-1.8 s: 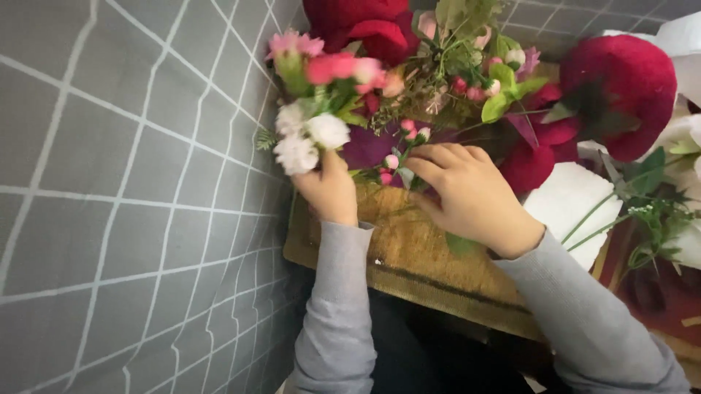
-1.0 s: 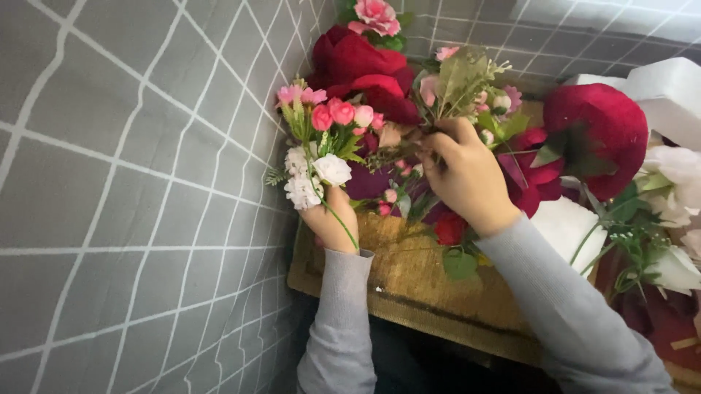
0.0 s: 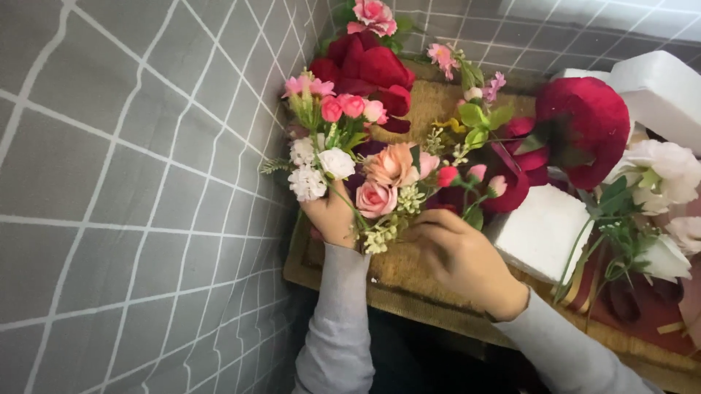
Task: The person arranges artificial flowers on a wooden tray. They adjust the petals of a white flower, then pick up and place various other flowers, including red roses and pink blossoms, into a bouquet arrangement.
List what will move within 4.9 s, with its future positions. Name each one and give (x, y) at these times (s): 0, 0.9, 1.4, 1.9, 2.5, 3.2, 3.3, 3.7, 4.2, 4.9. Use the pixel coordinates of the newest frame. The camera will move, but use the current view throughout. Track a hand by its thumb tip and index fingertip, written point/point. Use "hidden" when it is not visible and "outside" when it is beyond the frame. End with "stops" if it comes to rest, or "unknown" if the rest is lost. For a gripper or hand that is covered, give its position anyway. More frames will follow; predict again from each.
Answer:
white carnation sprig: (306, 170) (362, 174) (456, 203) (399, 180) (489, 247) (338, 161) (337, 160) (349, 160) (433, 228) (343, 149)
small white rose sprig: (336, 163) (343, 156) (421, 175) (375, 158) (482, 214) (319, 142) (322, 141) (337, 143) (449, 198) (344, 171)
peach and pink rose bunch: (389, 184) (466, 168) (494, 137) (476, 150) (428, 118) stops
pink daisy sprig: (307, 89) (319, 133) (399, 136) (346, 131) (313, 119) stops
coral-red rosebud sprig: (350, 107) (412, 113) (445, 105) (423, 106) (517, 200) (371, 150) (370, 145) (398, 154) (477, 191) (408, 166)
large crimson rose stem: (559, 142) (559, 142) (559, 142) (559, 142) (559, 142) (559, 142) (559, 142) (559, 142) (559, 142) (539, 132)
large cream flower with long stem: (659, 175) (659, 175) (659, 175) (659, 175) (659, 175) (666, 166) (655, 160) (657, 158) stops
left hand: (342, 167)/(319, 158) (360, 191)/(357, 181) (425, 217)/(430, 205) (390, 207)/(383, 183) (459, 260)/(465, 243) (353, 167)/(329, 154) (352, 168)/(328, 154) (366, 170)/(343, 158) (436, 220)/(426, 214) (364, 156)/(353, 136)
right hand: (423, 246)/(413, 236) (440, 267)/(463, 252) (466, 198)/(472, 185) (463, 225)/(457, 206) (618, 279)/(605, 255) (556, 289)/(562, 265) (561, 292)/(570, 268) (699, 298)/outside (557, 272)/(564, 279) (485, 173)/(518, 135)

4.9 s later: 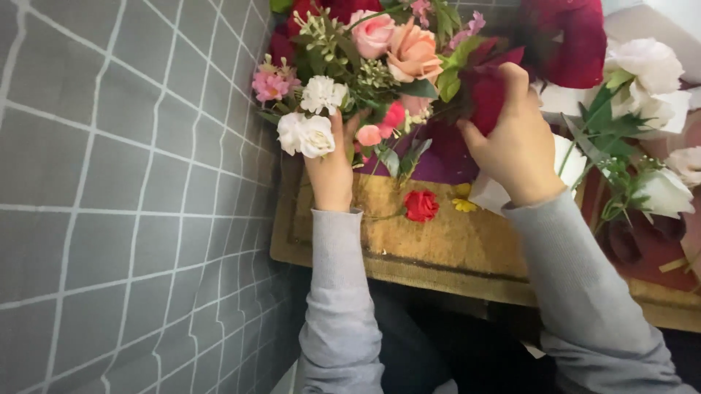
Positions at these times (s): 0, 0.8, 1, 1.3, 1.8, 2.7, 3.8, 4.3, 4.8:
white carnation sprig: (311, 112) (313, 113) (309, 114) (264, 130) (284, 136) (330, 177) (234, 147) stops
small white rose sprig: (315, 137) (316, 142) (316, 145) (280, 164) (292, 168) (323, 217) (245, 182) stops
peach and pink rose bunch: (392, 55) (392, 55) (392, 55) (392, 55) (392, 55) (392, 55) (324, 82) (328, 88) (329, 86)
pink daisy sprig: (274, 82) (274, 82) (274, 82) (274, 82) (274, 82) (274, 82) (305, 36) (311, 38) (312, 36)
coral-red rosebud sprig: (383, 124) (377, 128) (363, 130) (309, 129) (343, 145) (407, 185) (263, 96) (269, 103) (272, 104)
large crimson rose stem: (520, 66) (491, 73) (491, 79) (497, 54) (498, 51) (519, 33) (496, 37) (542, 27) (473, 41)
pink bud sprig with lime leaves: (455, 63) hidden hidden hidden hidden (410, 5) outside (625, 10) (519, 20)
grey-green leaf sprig: (401, 161) (401, 161) (386, 196) (416, 165) (431, 169) (470, 150) (430, 175) (440, 172) (415, 193)
left hand: (333, 116)/(321, 98) (334, 143)/(328, 116) (324, 142)/(311, 122) (308, 154)/(295, 142) (321, 156)/(298, 131) (344, 171)/(350, 196) (271, 141)/(276, 134) (277, 149)/(281, 150) (280, 143)/(285, 140)
right hand: (466, 121)/(497, 74) (411, 169)/(400, 157) (402, 186)/(398, 169) (427, 152)/(420, 139) (447, 144)/(443, 138) (495, 137)/(502, 142) (451, 137)/(441, 121) (472, 139)/(456, 121) (432, 155)/(420, 149)

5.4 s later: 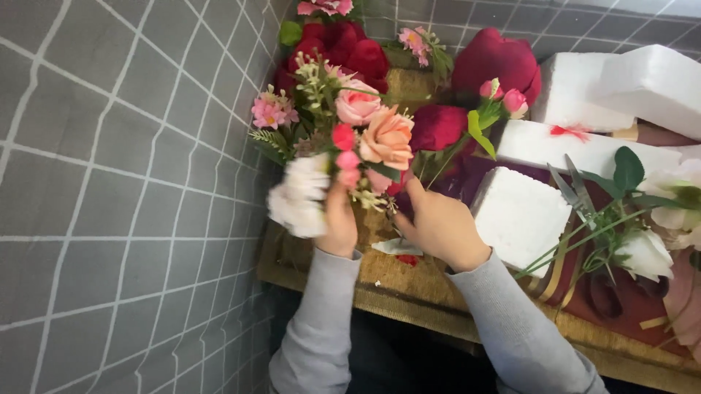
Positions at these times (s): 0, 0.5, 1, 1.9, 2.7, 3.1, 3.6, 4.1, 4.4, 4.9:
white carnation sprig: (301, 192) (382, 231) (402, 211) (570, 260) (626, 322) (639, 282) (619, 284) (522, 259) (514, 235) (569, 232)
small white rose sprig: (301, 219) (402, 251) (400, 227) (563, 264) (659, 284) (654, 290) (635, 272) (538, 266) (546, 285) (618, 263)
coral-red rosebud sprig: (346, 156) (253, 224) stops
grey-green leaf sprig: (396, 246) hidden hidden (412, 235) stops
left hand: (334, 184)/(331, 184) (378, 201)/(362, 208) (429, 205)/(409, 209) (557, 287)/(567, 272) (559, 293)/(595, 287) (589, 286)/(593, 264) (547, 262)/(572, 267) (537, 239)/(516, 245) (517, 221)/(510, 218) (538, 224)/(542, 213)
right hand: (398, 217)/(410, 201) (393, 206)/(405, 170) (441, 242)/(458, 180) outside/(678, 262) (673, 298)/(671, 254) outside (691, 250)/outside (615, 292)/(619, 258) (643, 288)/(629, 261) outside

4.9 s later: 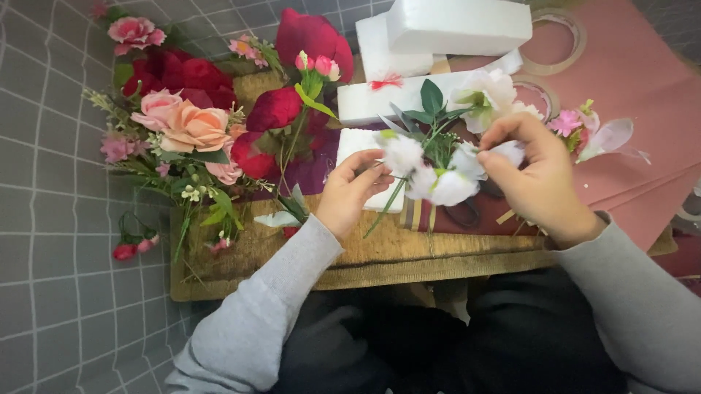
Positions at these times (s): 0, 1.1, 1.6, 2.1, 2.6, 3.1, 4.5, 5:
white carnation sprig: (407, 164) (358, 214) (400, 238) (439, 226) (413, 151) (368, 172) (366, 166) (426, 142)
small white rose sprig: (466, 177) (471, 150) (387, 171) stops
small red rose: (295, 229) (295, 229) (295, 229) (295, 229) (295, 229) (295, 229) (273, 228) (264, 225)
left hand: (381, 166)/(383, 157) (357, 168)/(356, 168) (376, 188)/(386, 187) (403, 199)/(423, 197) (341, 235)/(344, 225) (241, 224)/(234, 207) (229, 247)/(207, 271) (245, 243)/(223, 228)
right hand: (485, 154)/(485, 143) (478, 137)/(476, 124) (399, 216)/(391, 150) (411, 221)/(401, 195) (390, 189)/(389, 202) (350, 210)/(351, 218) (344, 204)/(347, 208) (378, 172)/(383, 171)

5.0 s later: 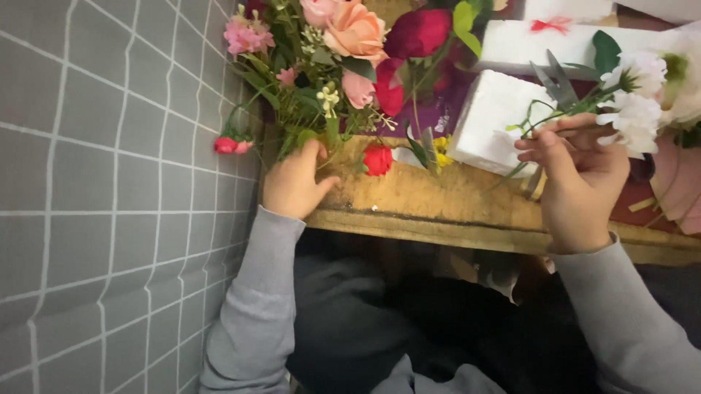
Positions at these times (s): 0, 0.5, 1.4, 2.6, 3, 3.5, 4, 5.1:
white carnation sprig: (635, 101) (594, 155) (549, 192) (564, 165) (586, 174) (659, 132) (512, 205) outside
large crimson rose stem: (422, 35) (422, 35) (422, 86) (424, 49) stops
grey-green leaf sprig: (418, 151) (418, 151) (461, 171) (466, 130) (439, 103) (376, 96) (409, 103) (429, 121)
left hand: (338, 180)/(319, 159) (362, 178)/(340, 154) (449, 206)/(443, 198) (468, 168)/(452, 141) (430, 139)/(408, 117) (345, 116)/(317, 103) (371, 124)/(373, 115) (560, 191)/(549, 163)
right hand: (545, 128)/(550, 128) (511, 170)/(514, 166) (494, 171)/(498, 163) (471, 191)/(501, 192) (483, 188)/(508, 191) (559, 153)/(549, 147) (467, 222)/(457, 215) (664, 187)/(681, 165)

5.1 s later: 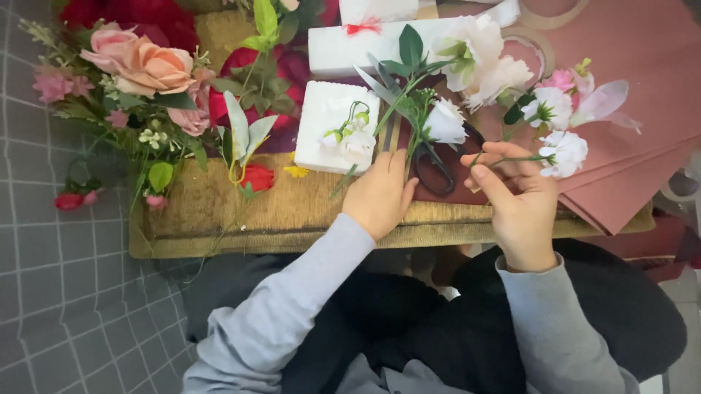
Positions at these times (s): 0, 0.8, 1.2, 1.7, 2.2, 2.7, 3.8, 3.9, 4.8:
white carnation sprig: (555, 134) (586, 129) outside (391, 74) (412, 47) (377, 71) (362, 105) (359, 118) (370, 135)
white rose with green sprigs: (441, 121) (458, 123) (446, 107) (359, 146) (351, 177) (361, 197) (373, 228) (373, 238) (404, 265)
left hand: (412, 180)/(401, 154) (408, 184)/(403, 156) (381, 159)/(388, 122) (333, 158)/(332, 157) (327, 155)/(326, 162) (348, 160)/(357, 158) (356, 175)/(370, 173) (354, 181)/(372, 177) (395, 210)/(365, 234)
right hand: (474, 166)/(483, 144) (486, 167)/(490, 156) (472, 104)/(484, 70) (366, 144)/(387, 139) (374, 147)/(405, 146) (367, 161)/(396, 151) (377, 170)/(413, 164) (385, 177)/(415, 168) (399, 177)/(417, 175)

